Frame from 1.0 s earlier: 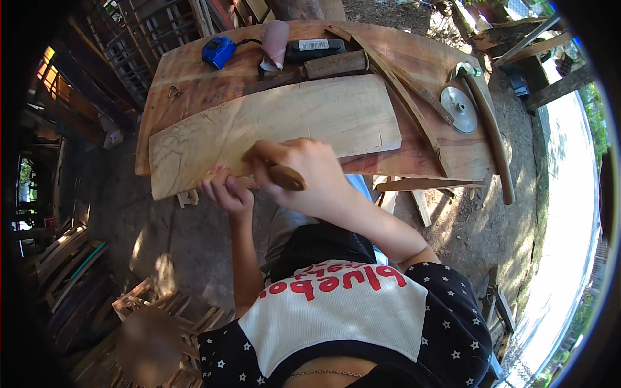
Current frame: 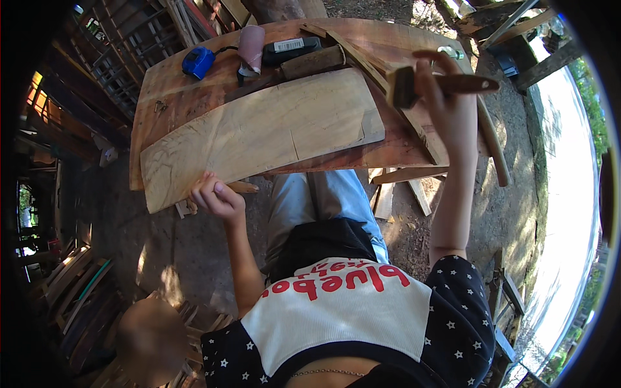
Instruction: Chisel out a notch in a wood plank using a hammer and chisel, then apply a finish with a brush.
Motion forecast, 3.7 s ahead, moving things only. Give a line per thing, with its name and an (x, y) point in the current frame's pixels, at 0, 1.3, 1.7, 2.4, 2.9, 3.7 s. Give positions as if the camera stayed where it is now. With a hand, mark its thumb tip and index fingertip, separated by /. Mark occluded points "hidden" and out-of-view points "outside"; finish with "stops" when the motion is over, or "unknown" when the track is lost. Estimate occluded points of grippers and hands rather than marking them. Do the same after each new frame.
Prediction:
wooden-handled paintbrush: (437, 85) (413, 71) stops
long blade with thick wooden handle: (288, 70) (288, 70) (300, 71) (349, 60) (341, 74) (341, 74)
blue tape measure: (198, 62) (198, 62) (198, 62) (198, 62) (198, 62) (157, 90)
left hand: (216, 181)/(218, 179) (224, 63)/(221, 62) (341, 53)/(328, 41) (380, 70)/(372, 44) (252, 43)/(225, 23) (180, 90)/(157, 66)
right hand: (416, 65)/(416, 65) (440, 126)/(430, 127) (431, 129)/(422, 131) (422, 132)/(417, 134) (418, 125)/(412, 128) (391, 111)/(384, 117)

